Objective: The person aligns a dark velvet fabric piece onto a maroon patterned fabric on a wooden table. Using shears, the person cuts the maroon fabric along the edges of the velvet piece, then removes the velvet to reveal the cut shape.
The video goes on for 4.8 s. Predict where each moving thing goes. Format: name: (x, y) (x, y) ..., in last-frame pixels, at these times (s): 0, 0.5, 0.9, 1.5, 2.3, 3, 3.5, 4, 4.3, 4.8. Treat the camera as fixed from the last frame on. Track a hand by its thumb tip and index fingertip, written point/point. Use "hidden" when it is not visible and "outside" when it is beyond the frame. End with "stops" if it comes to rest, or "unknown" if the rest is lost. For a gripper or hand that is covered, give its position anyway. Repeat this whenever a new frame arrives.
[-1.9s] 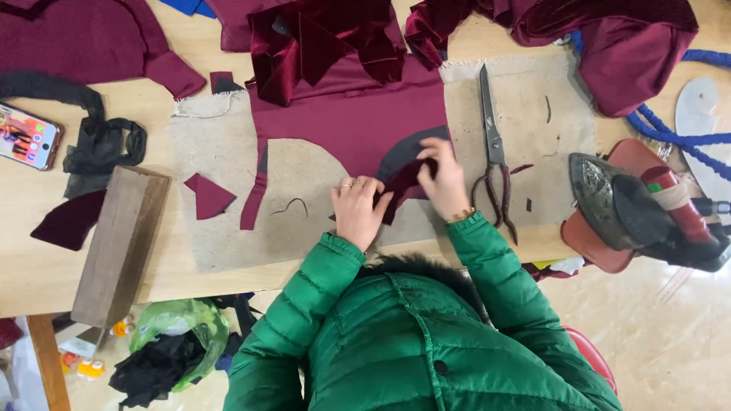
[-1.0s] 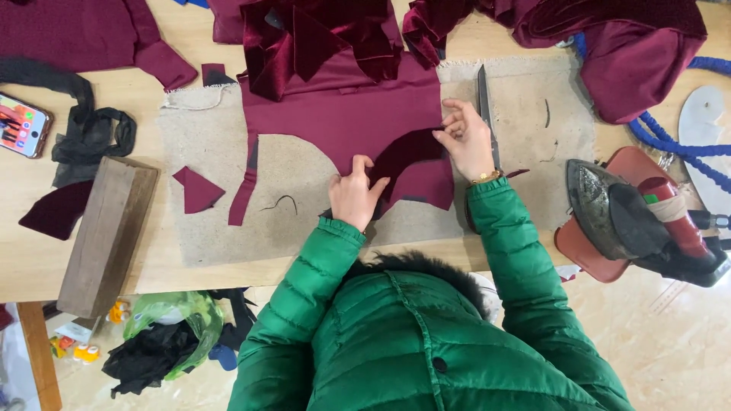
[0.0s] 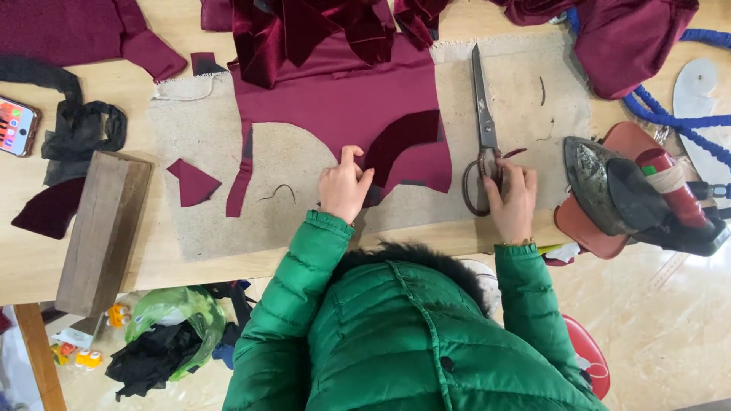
large tailor's shears: (487, 135) (489, 137) (523, 152) (500, 140) (542, 152) (552, 87) (518, 105) (510, 106) (509, 103) (499, 96)
left hand: (372, 174)/(360, 158) (379, 176)/(368, 156) (402, 207)/(397, 176) (406, 211)/(385, 175) (420, 210)/(396, 175) (459, 162)/(427, 131) stops
right hand: (487, 177)/(500, 161) (487, 195)/(501, 172) (504, 201)/(523, 163) (534, 164)/(505, 140) (571, 172)/(539, 151) (587, 88)/(542, 99) (553, 108)/(508, 107) (537, 108)/(497, 107) (535, 105)/(501, 104) (524, 95)/(484, 100)

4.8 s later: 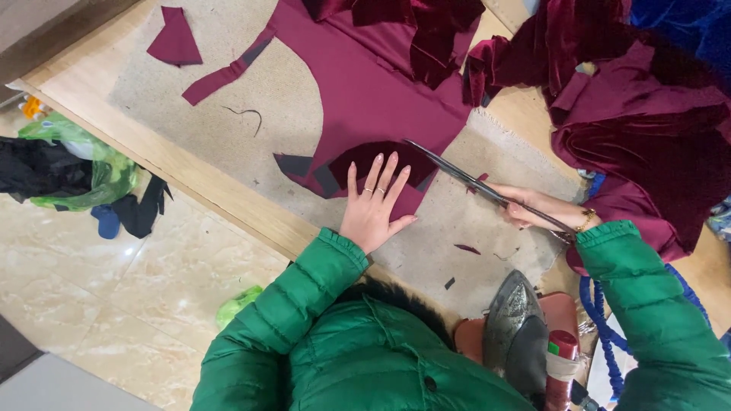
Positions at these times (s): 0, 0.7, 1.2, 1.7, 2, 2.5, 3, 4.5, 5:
large tailor's shears: (485, 190) (516, 214) (506, 242) (455, 266) (396, 293) (360, 260) (372, 246) (264, 234) (266, 198)
maroon fabric panel: (375, 91) (375, 91) (375, 91) (379, 85) (384, 89) (382, 92) (380, 90) (384, 76) (387, 77)
left hand: (417, 217)/(410, 167) (410, 237)/(402, 190) (355, 216)/(323, 175) (315, 191)/(317, 187) (316, 197)/(318, 193) (314, 196)/(313, 195) (313, 196)/(311, 194) (300, 141)/(300, 132) (304, 129)/(309, 121)
right hand: (507, 207)/(476, 185) (542, 244)/(512, 214) (538, 273)/(508, 243) (521, 286)/(472, 292) (423, 311)/(394, 284) (374, 283)/(363, 246) (380, 264)/(373, 238) (271, 263)/(234, 254) (255, 220)/(261, 198)

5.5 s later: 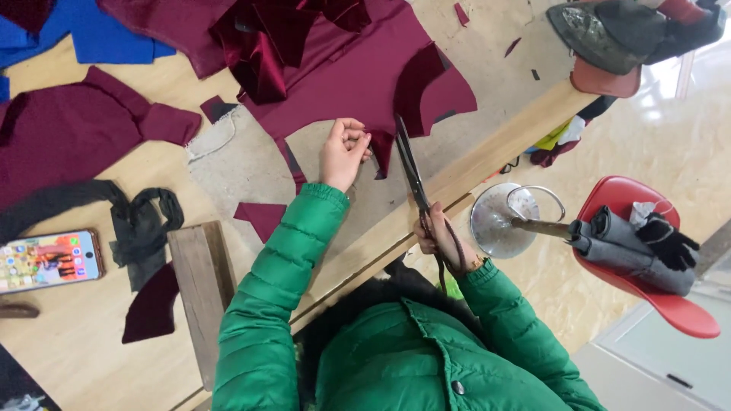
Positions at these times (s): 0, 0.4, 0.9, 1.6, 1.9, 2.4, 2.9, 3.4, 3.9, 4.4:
large tailor's shears: (418, 192) (412, 185) (401, 176) (380, 148) (372, 134) (369, 111) (371, 90) (373, 84) (426, 201) (447, 196)
maroon fabric panel: (339, 75) (336, 77) (339, 74) (356, 55) (358, 50) (357, 46) (357, 43) (358, 42) (358, 42) (368, 40)
left hand: (366, 136)/(361, 129) (357, 124)/(351, 116) (346, 108)/(342, 99) (325, 68)/(320, 58) (323, 63)/(318, 53) (315, 51)/(310, 43) (313, 48)/(309, 39) (312, 45)/(306, 36) (298, 39)/(295, 31) (416, 107)/(429, 78)
right hand: (436, 197)/(408, 206) (425, 190)/(404, 202) (412, 180)/(387, 188) (392, 152)/(361, 160) (382, 138)/(350, 148) (372, 116)/(344, 124) (375, 94)/(345, 104) (379, 89)/(347, 100) (453, 214)/(418, 211) (472, 205)/(433, 202)

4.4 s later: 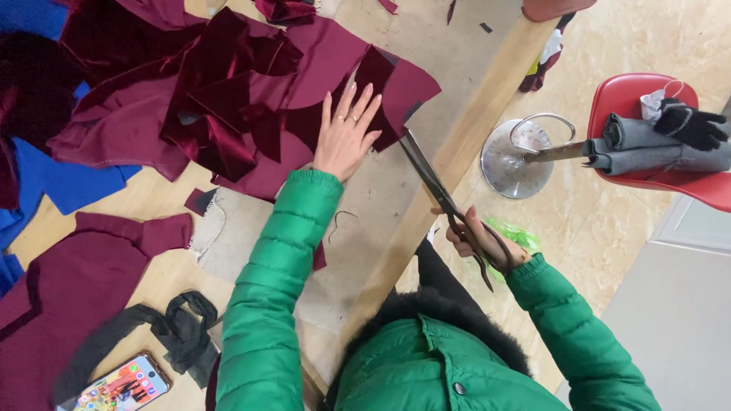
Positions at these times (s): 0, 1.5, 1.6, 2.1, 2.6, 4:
large tailor's shears: (444, 201) (432, 173) (431, 173) (415, 168) (408, 169) (392, 158)
left hand: (380, 126)/(381, 94) (382, 125)/(382, 88) (382, 125)/(382, 88) (382, 123)/(381, 86) (383, 123)/(381, 86) (379, 80)/(391, 51)
right hand: (471, 204)/(434, 209) (443, 179)/(426, 193) (441, 179)/(425, 191) (428, 177)/(409, 191) (419, 177)/(399, 195) (400, 170)/(379, 190)

